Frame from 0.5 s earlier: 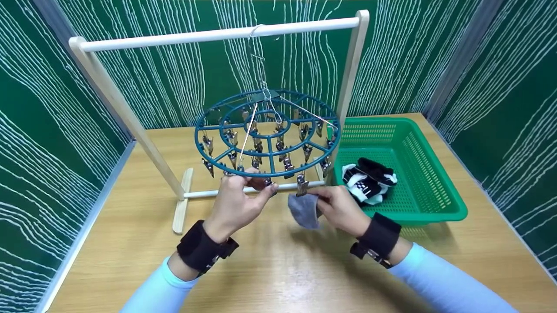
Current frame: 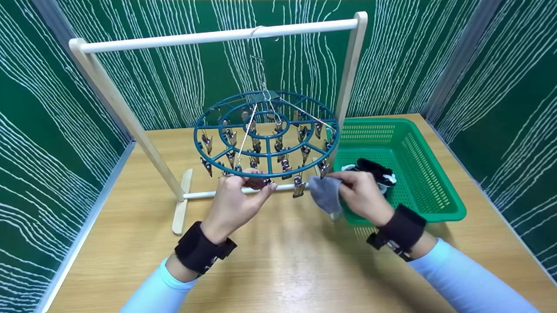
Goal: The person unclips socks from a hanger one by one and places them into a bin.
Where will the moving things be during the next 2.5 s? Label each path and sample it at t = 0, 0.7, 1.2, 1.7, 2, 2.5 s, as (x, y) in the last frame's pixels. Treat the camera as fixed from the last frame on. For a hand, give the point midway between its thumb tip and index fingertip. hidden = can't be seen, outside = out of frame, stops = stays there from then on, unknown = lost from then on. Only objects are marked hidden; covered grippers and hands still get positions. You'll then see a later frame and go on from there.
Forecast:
small gray sock: (326, 195) (369, 159) (384, 152) (366, 162) hidden hidden
right hand: (342, 179) (389, 146) (400, 138) (385, 163) (377, 172) (375, 176)

